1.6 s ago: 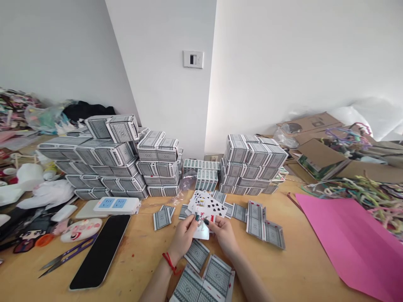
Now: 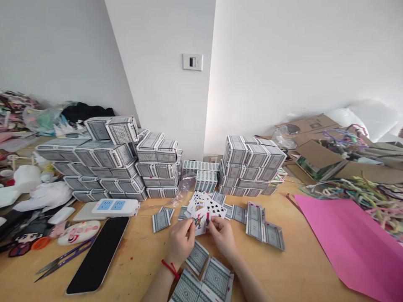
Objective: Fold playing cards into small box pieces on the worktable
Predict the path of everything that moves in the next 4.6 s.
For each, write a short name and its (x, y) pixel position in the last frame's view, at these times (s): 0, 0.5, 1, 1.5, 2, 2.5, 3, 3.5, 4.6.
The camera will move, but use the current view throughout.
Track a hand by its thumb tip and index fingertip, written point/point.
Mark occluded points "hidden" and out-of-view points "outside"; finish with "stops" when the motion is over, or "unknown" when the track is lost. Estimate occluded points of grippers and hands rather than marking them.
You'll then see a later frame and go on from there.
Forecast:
joker playing card: (200, 222) (199, 221) (199, 222) (200, 222) (201, 224) (200, 225) (201, 225) (202, 226) (202, 230)
right hand: (207, 222)/(205, 227) (206, 222)/(202, 223) (206, 223)/(203, 221) (206, 224)/(203, 221) (207, 227)/(207, 230) (207, 224)/(210, 230) stops

